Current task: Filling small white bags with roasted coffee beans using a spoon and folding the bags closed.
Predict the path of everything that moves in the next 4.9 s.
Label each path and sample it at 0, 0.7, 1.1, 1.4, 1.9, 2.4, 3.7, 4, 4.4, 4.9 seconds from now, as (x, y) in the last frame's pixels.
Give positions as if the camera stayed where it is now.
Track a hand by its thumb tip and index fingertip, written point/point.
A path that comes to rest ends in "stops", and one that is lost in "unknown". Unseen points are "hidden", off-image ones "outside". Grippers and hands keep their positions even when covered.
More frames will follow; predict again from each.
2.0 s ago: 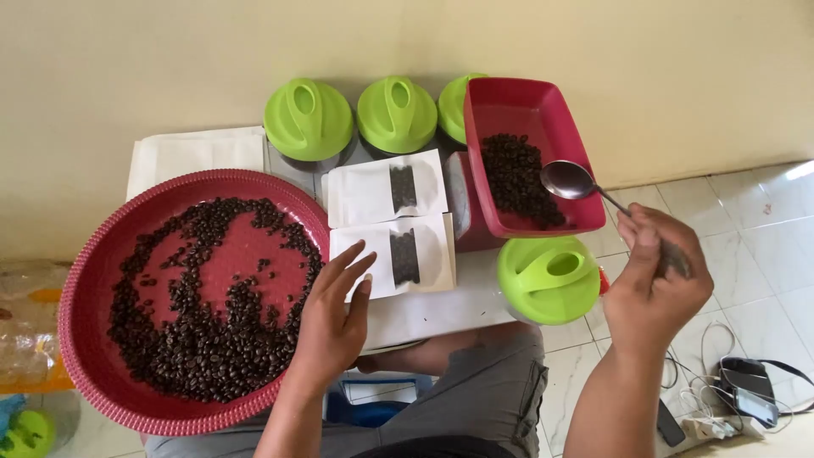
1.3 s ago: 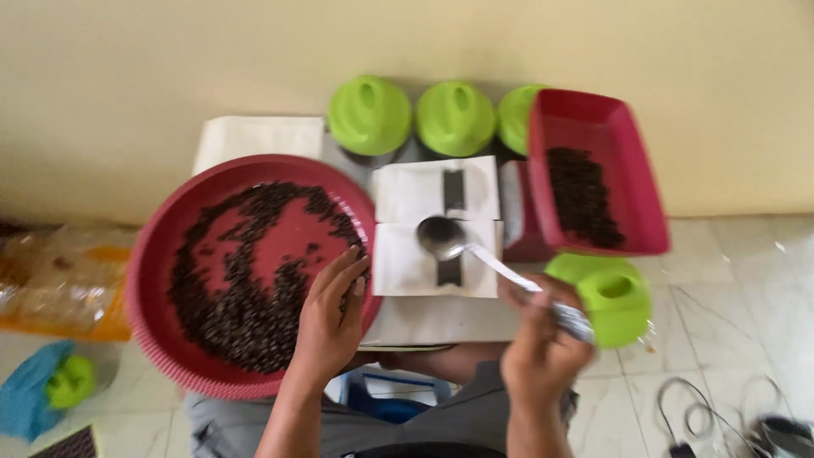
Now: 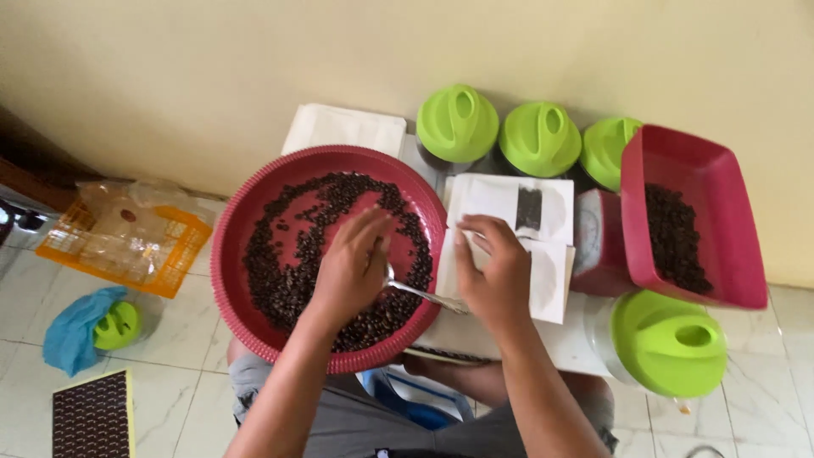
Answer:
white paper pouch: (346, 130) (346, 130) (348, 126) (338, 120) (359, 84) (475, 209) (466, 224) (447, 233) (446, 226) (462, 233)
left hand: (389, 241)/(394, 219) (334, 137)/(321, 131) (334, 141)/(318, 132) (329, 132)/(314, 129) (298, 113)/(280, 105) (402, 199)/(409, 204) (458, 247)/(462, 229) (466, 253)/(468, 232) (474, 259)/(451, 218) (479, 264)/(461, 230)
right hand: (456, 235)/(458, 227) (360, 141)/(383, 152) (355, 141)/(380, 139) (366, 136)/(373, 119) (414, 93)/(416, 71) (545, 219)/(581, 194) (460, 275)/(466, 234) (463, 287)/(473, 233) (471, 284)/(463, 239) (451, 296)/(462, 242)

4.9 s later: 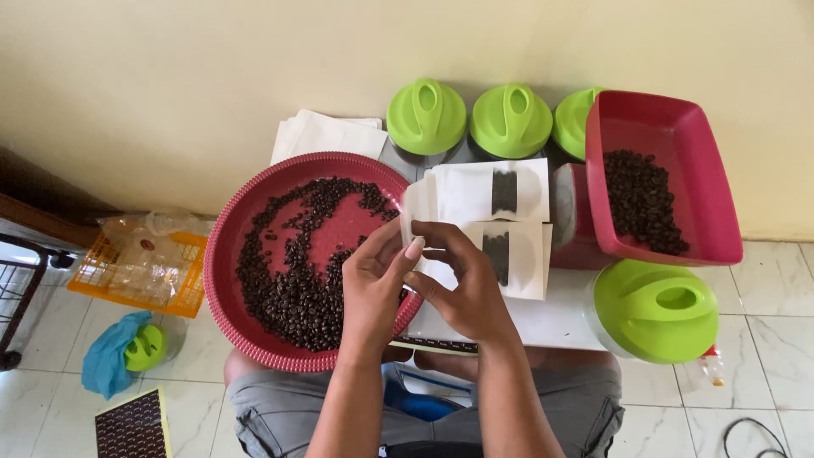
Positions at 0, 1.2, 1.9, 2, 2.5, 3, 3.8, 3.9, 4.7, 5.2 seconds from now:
white paper pouch: (415, 216) (412, 213) (420, 190) (403, 197) (390, 226) (394, 231) (374, 263) (371, 266) (347, 253) (319, 255)
left hand: (426, 244)/(413, 214) (414, 244)/(405, 218) (403, 255)/(396, 227) (395, 250)/(390, 232) (406, 260)/(401, 269) (403, 257)/(378, 242) (338, 237)/(337, 229) (345, 237)/(327, 236) (332, 234)/(363, 205) (283, 258)/(318, 210)
right hand: (402, 277)/(411, 225) (410, 270)/(400, 236) (409, 249)/(402, 236) (406, 252)/(392, 245) (431, 256)/(413, 227) (428, 254)/(419, 245) (429, 281)/(394, 270) (419, 285)/(391, 277) (397, 274)/(385, 276) (375, 280)/(369, 289)

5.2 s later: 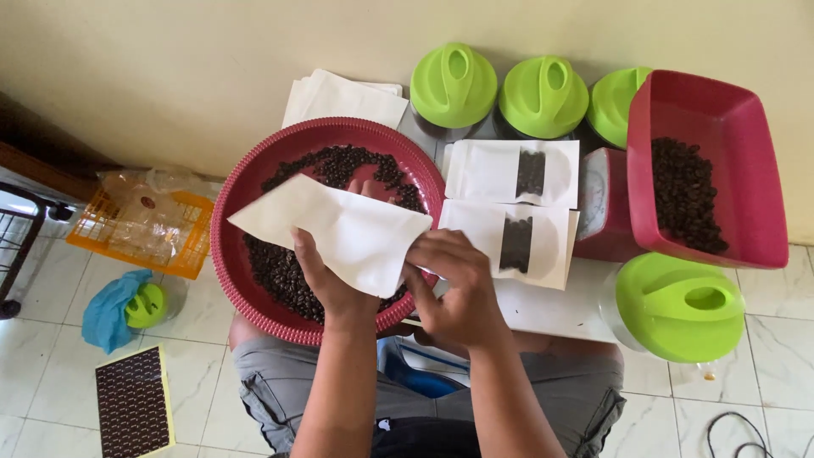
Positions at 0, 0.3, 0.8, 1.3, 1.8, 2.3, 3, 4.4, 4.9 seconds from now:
white paper pouch: (340, 232) (319, 223) (330, 227) (333, 238) (335, 238) (353, 233) (367, 206) (375, 217) (385, 224)
left hand: (301, 231)/(337, 182) (317, 251)/(332, 200) (307, 252)/(327, 198) (268, 257)/(296, 190) (269, 242)/(272, 178) (288, 223)/(322, 180) (339, 202)/(392, 202) (380, 221)/(410, 199) (352, 196)/(417, 205)
right hand: (399, 262)/(393, 272) (399, 288)/(376, 289) (387, 268)/(366, 256) (388, 288)/(370, 235) (387, 297)/(362, 262) (395, 292)/(373, 258) (372, 272)/(379, 271) (384, 298)/(388, 276) (385, 285)/(397, 221)

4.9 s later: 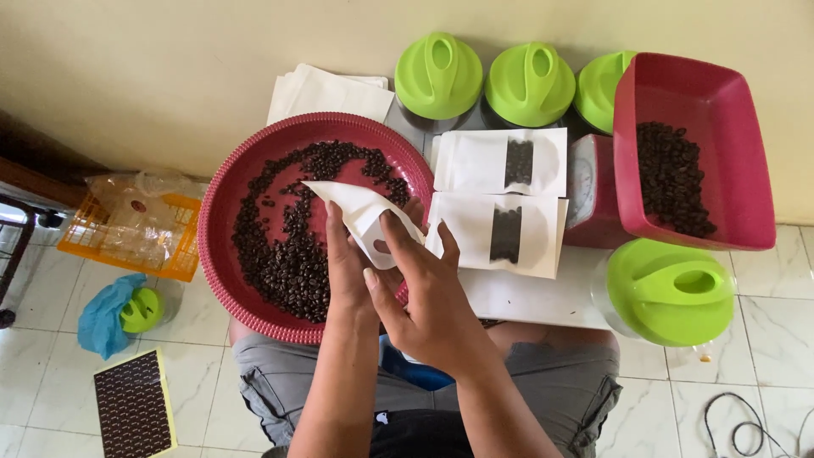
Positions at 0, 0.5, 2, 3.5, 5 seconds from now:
white paper pouch: (366, 218) (369, 223) (442, 222) (405, 223) (435, 215)
left hand: (331, 191)/(399, 198) (320, 198)/(379, 195) (429, 208)/(455, 190) (430, 253)/(413, 185) (451, 248)/(425, 168)
right hand: (367, 280)/(378, 214) (477, 247)/(470, 219) (537, 273)/(568, 225) (431, 255)/(412, 240) (768, 169)/(749, 159)

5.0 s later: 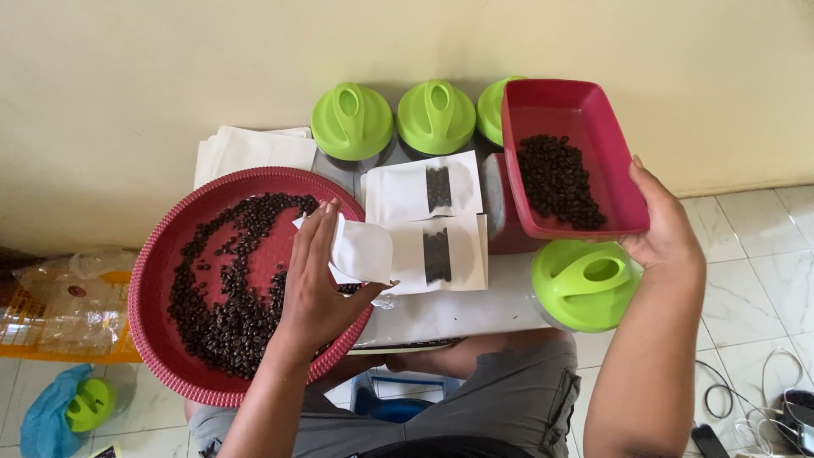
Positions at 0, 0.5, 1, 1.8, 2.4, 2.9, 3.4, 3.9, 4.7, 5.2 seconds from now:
white paper pouch: (356, 249) (348, 252) (247, 284) (248, 282) (262, 286) (271, 288) stops
red rectangular plastic tub: (571, 158) (563, 127) (368, 174) (304, 138) (264, 149) (252, 157) (256, 157) (238, 160) (227, 163) (212, 167)
left hand: (380, 278)/(335, 209) (377, 277)/(316, 212) (296, 318)/(209, 238) (294, 310)/(211, 241) (306, 307)/(231, 244) (313, 308)/(238, 244) stops
right hand: (631, 160)/(620, 153) (637, 145)/(611, 135) (426, 181)/(415, 139) (356, 166)/(376, 99) (313, 193)/(343, 114) (299, 228)/(336, 131) (306, 234)/(339, 137) (295, 244)/(324, 143) (301, 256)/(320, 161) (294, 270)/(309, 177)

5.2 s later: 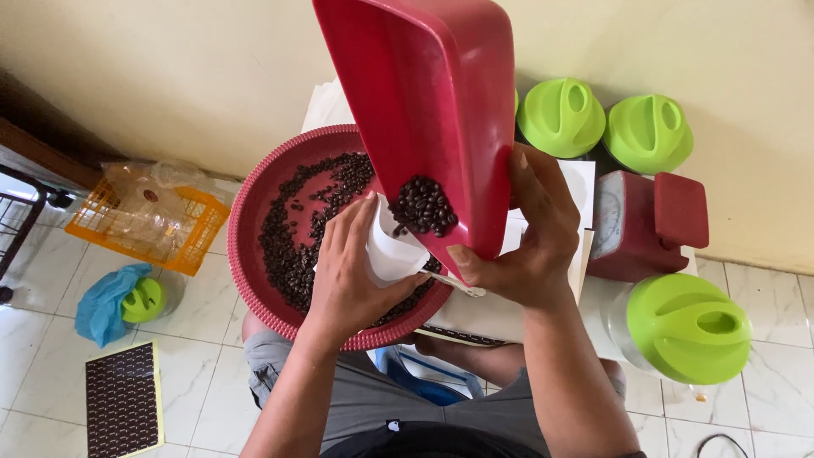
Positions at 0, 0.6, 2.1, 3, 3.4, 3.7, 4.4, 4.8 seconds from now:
white paper pouch: (393, 249) (395, 249) (395, 244) (462, 237) (463, 238) (462, 237) (455, 240) (465, 263)
red rectangular plastic tub: (422, 121) (413, 127) (584, 135) (758, 201) (752, 203) (746, 204) (738, 202) (738, 202)
left hand: (422, 274)/(375, 198) (426, 274)/(377, 197) (426, 278)/(373, 193) (497, 292)/(444, 185) (495, 291)/(445, 188) (494, 290)/(447, 188) (488, 291)/(440, 191) (459, 310)/(457, 205)
right hand: (450, 242)/(516, 154) (447, 256)/(514, 172) (636, 197)/(628, 204) outside/(789, 212) (805, 223)/(779, 214) (802, 222)/(765, 215) outside (582, 280)/(596, 234)

